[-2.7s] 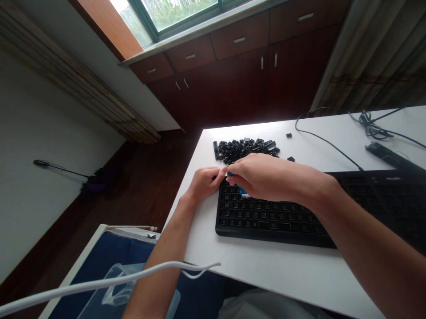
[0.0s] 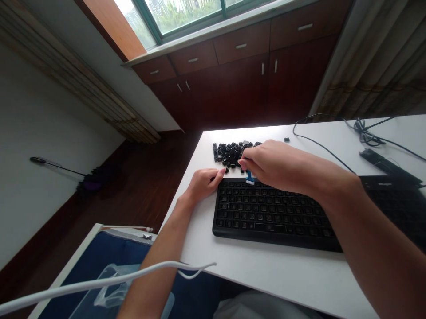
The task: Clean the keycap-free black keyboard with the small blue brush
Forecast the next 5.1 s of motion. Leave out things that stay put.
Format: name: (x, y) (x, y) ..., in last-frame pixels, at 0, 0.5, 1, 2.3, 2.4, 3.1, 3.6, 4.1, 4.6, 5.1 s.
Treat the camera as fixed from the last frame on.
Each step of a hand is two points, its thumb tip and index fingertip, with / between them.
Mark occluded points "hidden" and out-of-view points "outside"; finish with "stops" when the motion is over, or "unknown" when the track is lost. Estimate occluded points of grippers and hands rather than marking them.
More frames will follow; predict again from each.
small blue brush: (250, 176) (228, 174) (229, 169) (221, 183) (222, 170) (236, 179) (221, 172) (226, 179) (229, 189) (252, 182)
left hand: (224, 173)/(213, 184) (223, 174)/(215, 185) (224, 173)/(214, 185) (190, 153)/(188, 169) (189, 154)/(188, 169) (192, 154)/(190, 170) stops
right hand: (244, 162)/(255, 172) (227, 161)/(232, 172) (229, 159)/(238, 172) (217, 171)/(220, 178) (220, 163)/(225, 172) (226, 162)/(241, 174) (222, 164)/(226, 174) (221, 169)/(229, 178) (218, 184)/(226, 188) (240, 171)/(255, 180)

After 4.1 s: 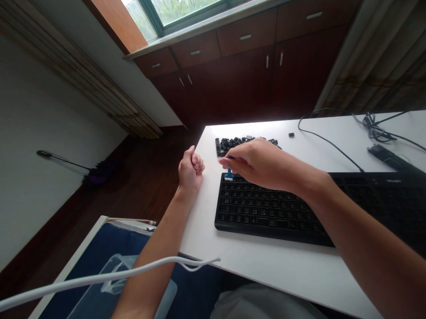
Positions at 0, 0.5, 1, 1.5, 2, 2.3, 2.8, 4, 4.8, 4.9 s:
small blue brush: (229, 173) (231, 183) (256, 176) (260, 180) (256, 183) (257, 183) (254, 176) (258, 183) stops
right hand: (224, 162)/(232, 171) (221, 178)/(228, 182) (244, 165)/(258, 174) (250, 168)/(270, 179) (246, 175)/(263, 184) (246, 175)/(263, 183) (247, 169)/(263, 175) (250, 175)/(267, 180) (249, 174)/(263, 182) (247, 175)/(257, 181)

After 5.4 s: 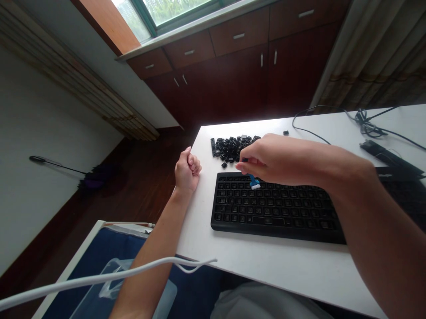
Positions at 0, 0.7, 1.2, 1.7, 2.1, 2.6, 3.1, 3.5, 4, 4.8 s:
small blue brush: (253, 179) (254, 178) (256, 180) (258, 181) (256, 182) (255, 179) (254, 183) (253, 182) (230, 172) (248, 177)
right hand: (242, 166)/(258, 174) (256, 172)/(265, 180) unknown

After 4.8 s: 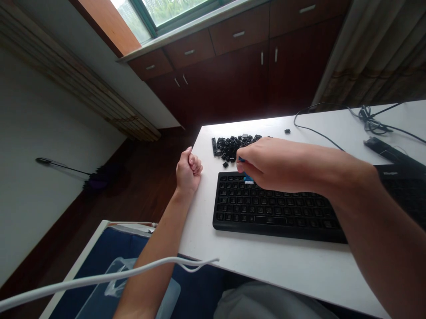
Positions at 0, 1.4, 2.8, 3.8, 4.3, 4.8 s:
small blue brush: (247, 177) (224, 180) (198, 199) (209, 182) (215, 173) (231, 181)
left hand: (191, 148)/(189, 164) (220, 164)/(212, 178) (214, 163)/(210, 179) (217, 166)/(214, 178) stops
right hand: (246, 173)/(256, 179) (232, 175)/(234, 184) (200, 187)/(205, 198) (209, 171)/(215, 181) (216, 165)/(217, 176) (234, 169)/(236, 180)

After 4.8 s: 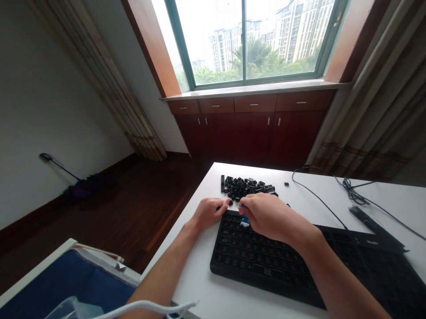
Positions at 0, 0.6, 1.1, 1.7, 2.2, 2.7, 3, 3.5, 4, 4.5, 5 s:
small blue brush: (245, 219) (248, 231) (257, 220) (261, 223) (263, 225) (259, 225) (259, 225) (258, 221) stops
right hand: (249, 210)/(248, 219) (249, 217)/(247, 229) (257, 213)/(257, 221) (258, 215)/(270, 227) (260, 217)/(265, 226) (267, 223)/(258, 225) (261, 219)/(259, 225) (262, 217)/(259, 222) (263, 218)/(258, 223) (257, 216)/(264, 226) (264, 214)/(255, 218)

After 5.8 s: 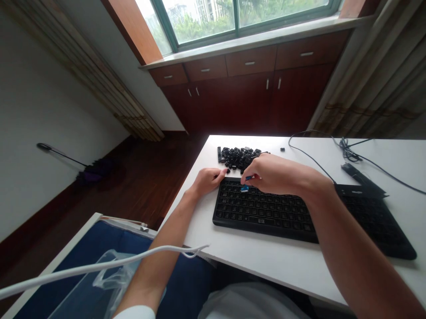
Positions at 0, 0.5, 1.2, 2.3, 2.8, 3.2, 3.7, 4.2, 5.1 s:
small blue brush: (246, 185) (243, 184) (237, 184) (228, 183) (251, 186) (261, 182) (276, 184) (287, 184) (286, 175)
right hand: (251, 179)/(242, 184) (250, 180)/(241, 184) (241, 181)/(234, 184) (232, 182)/(228, 185) (252, 179)/(249, 184) (268, 178)/(266, 181) (281, 180)/(283, 185) (295, 179)/(294, 182) (290, 171)/(295, 174)

